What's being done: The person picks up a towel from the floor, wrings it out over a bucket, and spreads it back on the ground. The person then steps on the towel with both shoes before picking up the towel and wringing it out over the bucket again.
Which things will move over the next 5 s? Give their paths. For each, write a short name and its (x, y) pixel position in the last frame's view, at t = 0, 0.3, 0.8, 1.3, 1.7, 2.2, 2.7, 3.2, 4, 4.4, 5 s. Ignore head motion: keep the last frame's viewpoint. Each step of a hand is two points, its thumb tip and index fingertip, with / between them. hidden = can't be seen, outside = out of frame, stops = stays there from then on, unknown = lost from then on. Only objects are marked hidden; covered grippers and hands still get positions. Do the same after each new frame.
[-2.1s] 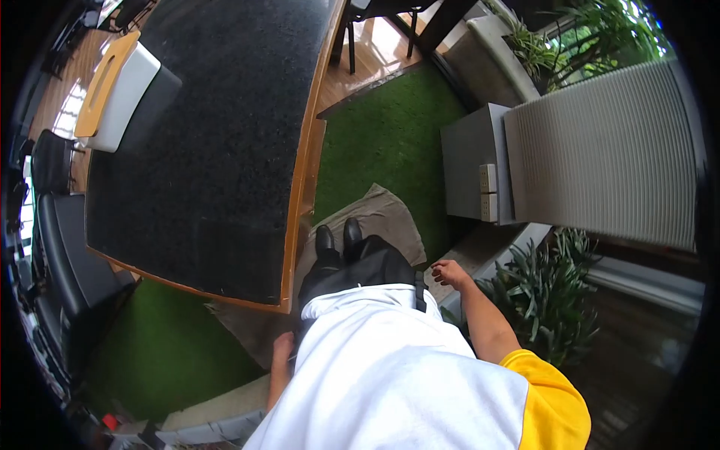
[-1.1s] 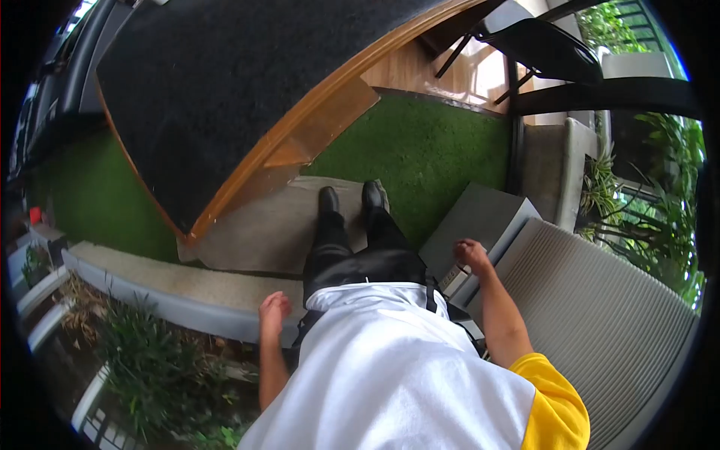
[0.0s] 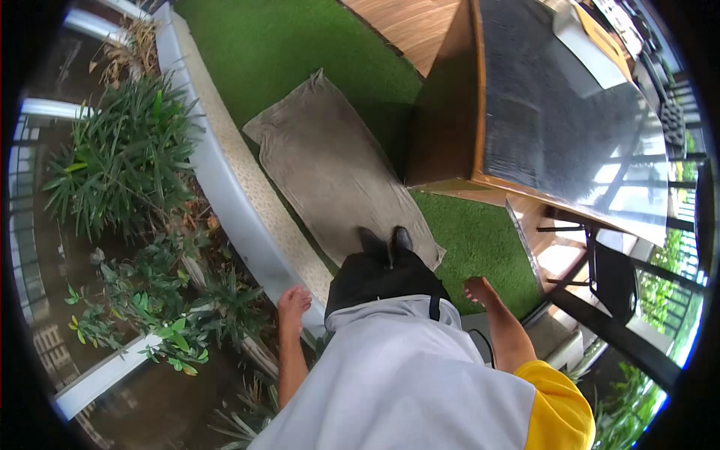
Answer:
left hand: (299, 287)/(301, 286) (272, 268)/(275, 269) (251, 246)/(255, 248) (242, 202)/(245, 203) (253, 170)/(255, 175) (219, 115)/(223, 117) (233, 151)/(237, 151) (211, 150)/(216, 151) (230, 142)/(235, 141) (293, 145)/(296, 144) (327, 156)/(327, 155)
right hand: (463, 287)/(462, 289) (441, 265)/(440, 264) (406, 215)/(405, 219) (386, 147)/(383, 151) (380, 83)/(381, 87) (358, 47)/(363, 52) (312, 28)/(314, 31) (244, 43)/(245, 46) (233, 48)/(234, 47) (227, 70)/(224, 68) (232, 113)/(236, 111)

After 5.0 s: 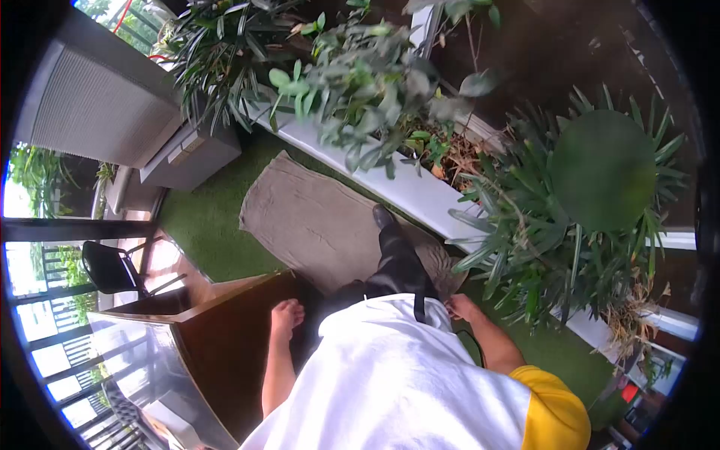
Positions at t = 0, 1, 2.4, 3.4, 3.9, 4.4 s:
gray-beige towel: (332, 228) (332, 228) (332, 228) (332, 228) (357, 259) (359, 254)
left hand: (295, 304)/(298, 303) (295, 330)/(298, 328) (286, 338)/(290, 337) (340, 308)/(339, 306) (350, 275)/(343, 284) (365, 269)/(356, 269)
right hand: (446, 303)/(444, 305) (442, 309)/(444, 315) (434, 297)/(431, 297) (399, 268)/(401, 262) (385, 246)/(390, 238) (360, 246)/(375, 230)

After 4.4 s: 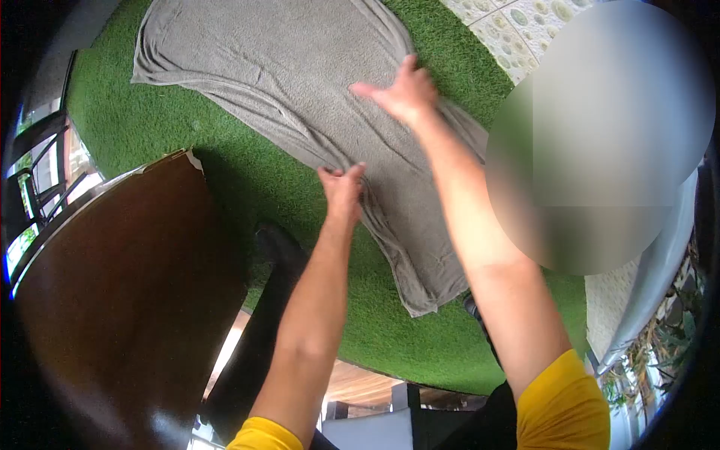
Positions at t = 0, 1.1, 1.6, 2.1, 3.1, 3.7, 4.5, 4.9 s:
gray-beige towel: (354, 118) hidden hidden hidden outside outside outside outside
left hand: (364, 165)/(337, 160) outside outside outside outside outside (575, 430)/(575, 432) (562, 444)/(561, 443)
right hand: (363, 96)/(415, 63) outside outside outside outside outside outside outside

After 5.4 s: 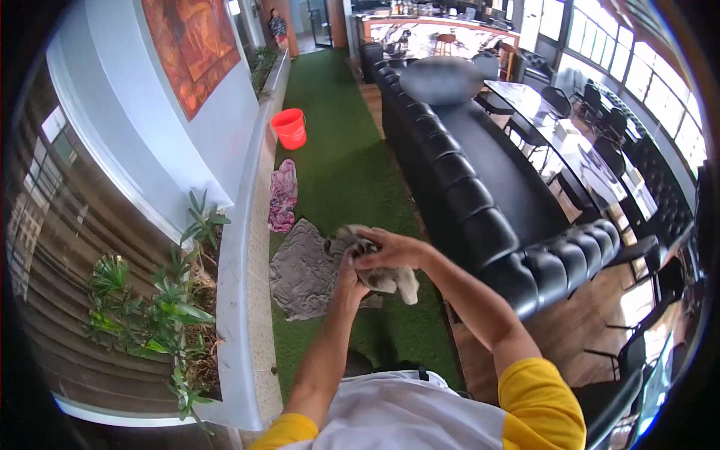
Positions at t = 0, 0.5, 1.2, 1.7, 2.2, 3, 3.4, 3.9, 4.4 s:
gray-beige towel: (369, 261) (372, 178) (351, 85) (332, 71) (320, 58) (297, 57) (283, 64) (281, 97) (284, 107)
left hand: (357, 246)/(368, 242) (366, 190)/(372, 194) (355, 95)/(348, 79) (335, 76)/(327, 66) (323, 60)/(318, 55) (288, 57)/(286, 54) (274, 72)/(274, 73) (278, 104)/(279, 104) (280, 116)/(280, 116)
right hand: (362, 267)/(362, 224) (373, 168)/(375, 162) (349, 76)/(345, 79) (329, 67)/(329, 66) (319, 53)/(322, 55) (309, 55)/(305, 58) (288, 55)/(285, 55) (287, 90)/(286, 90) (288, 98)/(286, 99)

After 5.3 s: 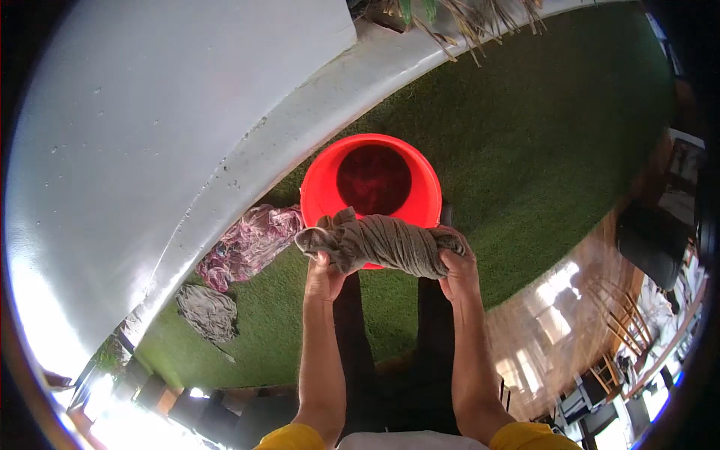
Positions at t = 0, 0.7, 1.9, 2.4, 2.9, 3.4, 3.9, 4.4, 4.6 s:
gray-beige towel: (382, 243) (378, 232) (366, 258) (364, 282) (382, 238) (369, 235) (369, 282) (361, 333) (364, 352)
left hand: (323, 254)/(333, 226) (386, 204)/(387, 204) (324, 272)/(315, 248) (354, 249)/(367, 251) (404, 214)/(399, 216) (364, 199)/(364, 193) (367, 276)/(362, 258) (326, 373)/(326, 343) (272, 283)/(296, 293)
right hand: (442, 251)/(441, 230) (363, 297)/(360, 287) (430, 249)/(417, 234) (388, 339)/(379, 312) (344, 279)/(344, 266) (359, 289)/(362, 276) (392, 303)/(381, 283) (413, 322)/(411, 291) (408, 386)/(435, 361)

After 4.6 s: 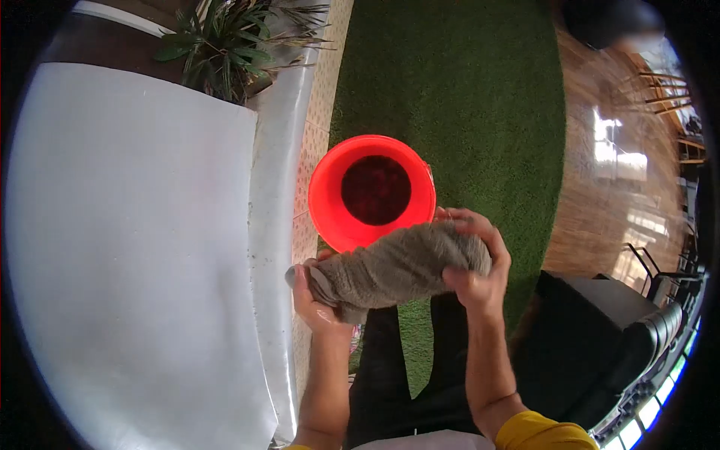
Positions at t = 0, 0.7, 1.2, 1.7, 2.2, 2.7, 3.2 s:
gray-beige towel: (389, 270) (381, 251) (379, 234) (386, 248) (380, 260) outside outside
left hand: (292, 270)/(313, 267) (393, 213)/(391, 220) (399, 203)/(389, 205) (403, 210)/(393, 213) (358, 217)/(361, 220) outside outside
right hand: (453, 271)/(457, 231) (351, 321)/(346, 303) (331, 264)/(324, 257) (332, 276)/(326, 266) (405, 311)/(406, 289) outside outside

